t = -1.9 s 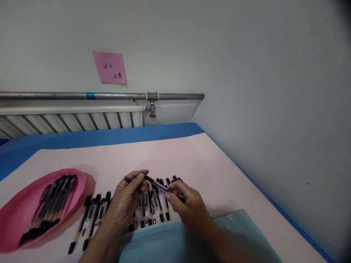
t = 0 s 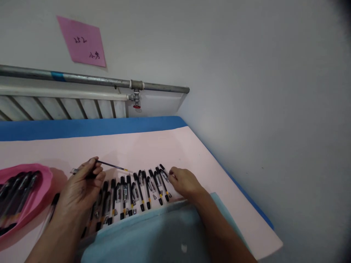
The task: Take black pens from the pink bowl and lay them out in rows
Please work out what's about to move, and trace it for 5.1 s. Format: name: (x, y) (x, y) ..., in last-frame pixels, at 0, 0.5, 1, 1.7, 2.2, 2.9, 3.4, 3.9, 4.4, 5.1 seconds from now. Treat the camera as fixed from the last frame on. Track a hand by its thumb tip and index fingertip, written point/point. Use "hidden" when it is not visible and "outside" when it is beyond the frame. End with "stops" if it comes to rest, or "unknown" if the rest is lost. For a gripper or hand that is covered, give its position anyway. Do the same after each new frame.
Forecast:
thin black ink refill: (114, 166) (117, 167) (149, 190) (168, 182) (168, 182) (168, 182) (168, 182) (168, 182) (168, 182) hidden
clear and black pen cap: (76, 171) (80, 170) (123, 178) (132, 191) (140, 191) (137, 193) (138, 192) (152, 195) (175, 176) (172, 181)
left hand: (98, 161)/(98, 158) (102, 162)/(100, 159) (140, 174)/(140, 173) (139, 176)/(145, 174) (143, 175)/(151, 175) (147, 179)/(149, 177) (145, 178)/(150, 178) (154, 180)/(159, 176) (139, 173)/(146, 169) (76, 162)/(80, 156)
right hand: (171, 175)/(170, 176) (170, 181)/(168, 180) (151, 193)/(147, 194) (173, 172)/(171, 177) (150, 191)/(144, 189) (182, 186)/(178, 188) (180, 183)/(177, 188) (148, 202)/(148, 199) (176, 179)/(175, 174) (177, 173)/(174, 176)

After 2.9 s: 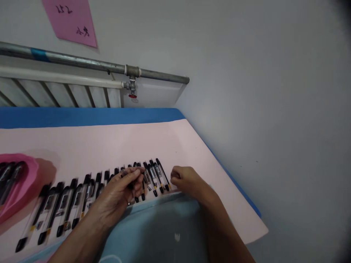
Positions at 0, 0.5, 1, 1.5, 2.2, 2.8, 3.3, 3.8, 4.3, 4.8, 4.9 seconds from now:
black pen with clear barrel: hidden hidden hidden hidden hidden outside (54, 160) (152, 174) (127, 182) stops
clear and black pen cap: (131, 186) (132, 184) (146, 187) (170, 168) (167, 173) (167, 173) (167, 173) hidden hidden hidden hidden
clear and black pen cap: hidden hidden hidden hidden hidden hidden hidden (155, 160) (159, 162) (167, 172) (167, 172)
left hand: (142, 171)/(144, 169) (140, 170)/(145, 170) (149, 172)/(155, 168) (133, 165)/(141, 161) (63, 152)/(68, 146) (13, 183)/outside (51, 167)/(62, 168) (153, 179)/(150, 190) (132, 172)/(139, 175) (127, 173)/(134, 170) (126, 172)/(135, 169)
right hand: (178, 178)/(174, 180) (176, 175)/(173, 180) (143, 194)/(143, 192) (172, 172)/(171, 167) (173, 165)/(170, 169) (168, 165)/(166, 169) (163, 163)/(161, 163) (154, 169)/(155, 171) (161, 162)/(163, 170) (145, 178)/(147, 185) (132, 194)/(135, 198)

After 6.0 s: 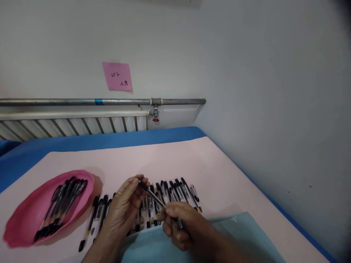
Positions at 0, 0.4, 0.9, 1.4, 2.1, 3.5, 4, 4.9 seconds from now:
black pen with clear barrel: (160, 203) (159, 202) (159, 198) (159, 201) (164, 197) (197, 192) stops
thin black ink refill: hidden hidden hidden (135, 181) (136, 178) (174, 212) (202, 183) (198, 192)
left hand: (139, 179)/(141, 176) (138, 178)/(140, 175) (138, 178)/(140, 175) (128, 175)/(128, 172) (118, 176)/(115, 172) (172, 202)/(170, 206) (176, 206)/(177, 209) (166, 197)/(176, 198)
right hand: (166, 207)/(160, 217) (167, 204)/(167, 212) (166, 209)/(169, 205) (165, 209)/(169, 208) (173, 203)/(176, 206) (189, 211)/(184, 209) (205, 189)/(203, 192) (177, 218)/(172, 213)

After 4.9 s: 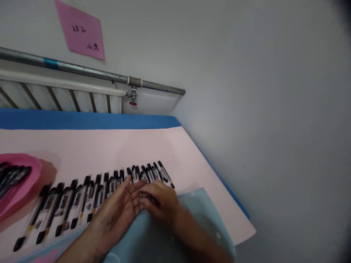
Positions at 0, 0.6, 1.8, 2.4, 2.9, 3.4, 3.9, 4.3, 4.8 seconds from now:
black pen with clear barrel: hidden hidden hidden hidden hidden outside (83, 170) (103, 183) (107, 186)
clear and black pen cap: hidden hidden hidden hidden hidden hidden (71, 148) (90, 170) (93, 172)
left hand: (134, 179)/(145, 180) (134, 178)/(143, 177) (133, 178)/(142, 179) (126, 175)/(135, 176) (50, 158)/(55, 153) (9, 177)/(9, 180) (81, 168)/(83, 168) (87, 164)/(101, 163) (83, 162)/(96, 159)
right hand: (143, 198)/(139, 193) (177, 175)/(174, 176) (174, 174)/(171, 165) (176, 170)/(172, 169) (177, 173)/(176, 174) (174, 174)/(173, 175) (124, 183)/(119, 180) (108, 190)/(109, 198) (112, 188)/(108, 197)

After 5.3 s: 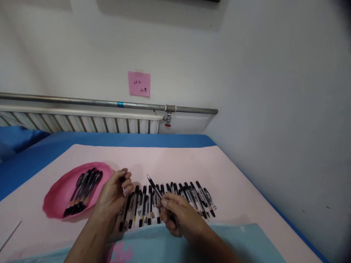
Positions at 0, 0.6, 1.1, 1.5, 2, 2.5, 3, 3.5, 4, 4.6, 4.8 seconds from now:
black pen with clear barrel: (161, 197) (160, 201) (160, 202) (159, 200) (161, 200) (161, 203) (164, 200) (180, 194) (213, 195) (212, 198) (211, 198)
thin black ink refill: hidden hidden hidden hidden hidden hidden hidden (128, 174) (148, 190) (152, 192) (156, 197)
clear and black pen cap: (123, 183) (137, 194) (136, 195) (136, 193) (136, 194) (136, 194) (139, 194) (112, 179) (134, 187) (137, 190) (141, 194)
left hand: (129, 170)/(127, 170) (147, 176)/(151, 177) (147, 176)/(151, 176) (146, 175)/(150, 174) (146, 176)/(150, 175) (145, 174)/(148, 174) (149, 177)/(152, 177) (118, 167)/(117, 168) (139, 179)/(140, 175) (143, 180)/(144, 179) unknown
right hand: (162, 200)/(160, 206) (158, 206)/(162, 206) (162, 197)/(159, 201) (161, 199)/(157, 202) (163, 194)/(155, 208) (159, 202)/(160, 208) (162, 199)/(164, 208) (181, 194)/(178, 200) (216, 193)/(213, 196) (217, 196)/(212, 197) (217, 196)/(213, 197)

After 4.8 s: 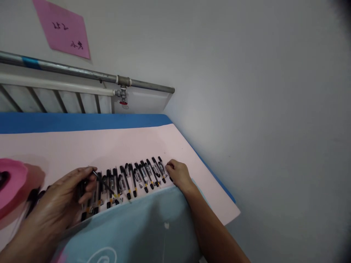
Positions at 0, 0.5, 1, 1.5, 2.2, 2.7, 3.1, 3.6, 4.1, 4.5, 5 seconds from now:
thin black ink refill: (99, 183) (115, 192) (132, 197) (169, 162) (165, 169) (165, 169) (165, 169) (165, 169) hidden hidden hidden
clear and black pen cap: (73, 187) (91, 196) (107, 209) (111, 208) (114, 207) (115, 210) (113, 209) (124, 210) (170, 164) (169, 168) (166, 167)
right hand: (168, 165)/(165, 167) (168, 164)/(166, 167) (134, 202)/(127, 200) (171, 164)/(168, 168) (123, 198)/(117, 194) (175, 173)/(170, 174) (174, 172)/(169, 173) (118, 222)/(115, 218) (172, 164)/(169, 166) (169, 164)/(168, 168) (172, 162)/(170, 163)

